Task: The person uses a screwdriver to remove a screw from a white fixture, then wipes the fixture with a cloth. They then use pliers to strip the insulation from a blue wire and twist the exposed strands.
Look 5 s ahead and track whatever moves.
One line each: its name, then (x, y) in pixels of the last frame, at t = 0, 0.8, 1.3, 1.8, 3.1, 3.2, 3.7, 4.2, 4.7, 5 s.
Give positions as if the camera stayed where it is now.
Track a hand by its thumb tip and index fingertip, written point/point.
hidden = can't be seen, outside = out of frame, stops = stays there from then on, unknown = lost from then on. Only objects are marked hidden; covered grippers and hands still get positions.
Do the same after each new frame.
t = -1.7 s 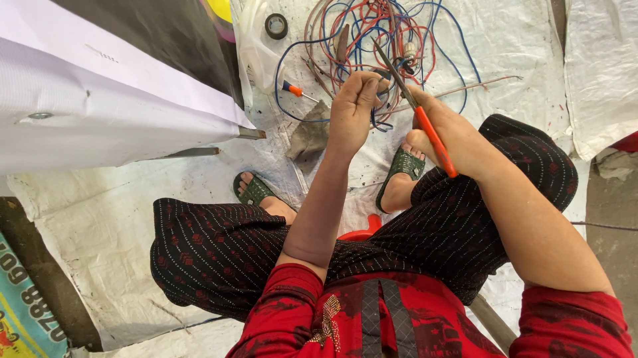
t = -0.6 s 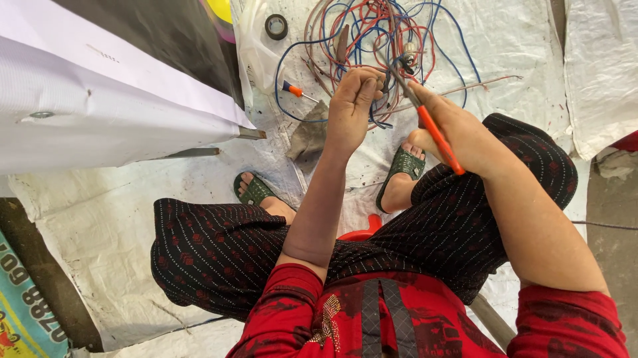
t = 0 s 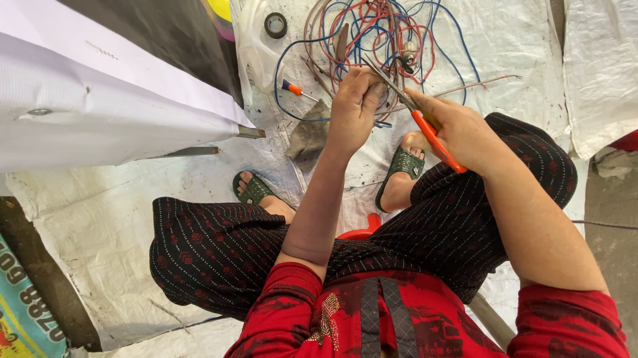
scissors with orange and yellow handles: (412, 109) (464, 80) (440, 88) (414, 89) (419, 91) (421, 87) (418, 91) (418, 91) (413, 91) (410, 91)
blue wire: (380, 101) (385, 106) (388, 113) (398, 100) (398, 122) (393, 115) (391, 115) (396, 115) (392, 115) (390, 117)
left hand: (379, 84)/(385, 88) (380, 105)/(390, 83) (394, 98)/(396, 91) (393, 92)/(398, 91) (321, 70)/(319, 68) (332, 70)/(333, 70) (366, 86)/(357, 93) (399, 101)/(396, 92) (384, 92)/(389, 82) (389, 90)/(388, 85)
right hand: (400, 144)/(408, 91) (432, 110)/(456, 49) (429, 118)/(439, 58) (400, 120)/(412, 82) (413, 130)/(417, 93) (412, 125)/(417, 89) (410, 129)/(415, 92) (411, 123)/(417, 87) (406, 127)/(412, 92) (402, 126)/(409, 91)

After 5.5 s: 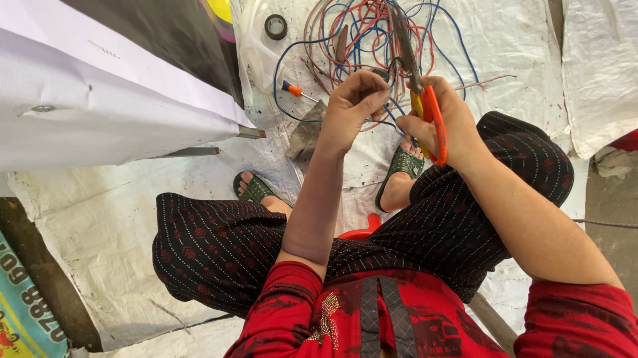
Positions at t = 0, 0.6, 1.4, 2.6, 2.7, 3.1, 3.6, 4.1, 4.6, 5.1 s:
scissors with orange and yellow handles: (416, 87) (410, 88) (415, 88) (467, 51) (472, 43) (490, 16) outside (431, 70) (390, 79) (381, 81)
blue wire: (391, 112) (385, 108) (391, 104) (417, 107) (417, 105) (389, 77) (392, 77) (358, 77) (352, 85) (344, 80)
left hand: (385, 95)/(384, 84) (366, 82)/(367, 78) (378, 88)/(382, 76) (405, 120)/(404, 119) (401, 120)/(405, 112) (384, 97)/(387, 88) (399, 82)/(392, 73) (358, 69)/(353, 55) (346, 69)/(341, 62) (344, 70)/(337, 69)
right hand: (404, 121)/(417, 82) (406, 124)/(404, 92) (407, 121)/(414, 84) (445, 92)/(450, 46) (451, 90)/(453, 41) (448, 60)/(480, 4) (440, 46)/outside (420, 101)/(432, 45) (397, 119)/(392, 58) (388, 119)/(383, 61)

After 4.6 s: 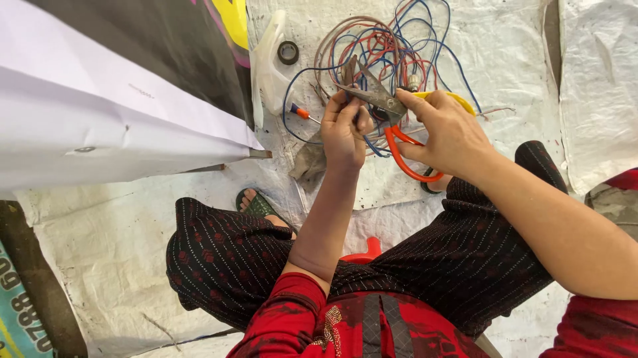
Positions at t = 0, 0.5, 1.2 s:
left hand: (354, 100)/(350, 93) (352, 100)/(345, 99) (353, 101)/(345, 106)
right hand: (401, 149)/(398, 93) (392, 148)/(389, 95) (387, 142)/(394, 92)

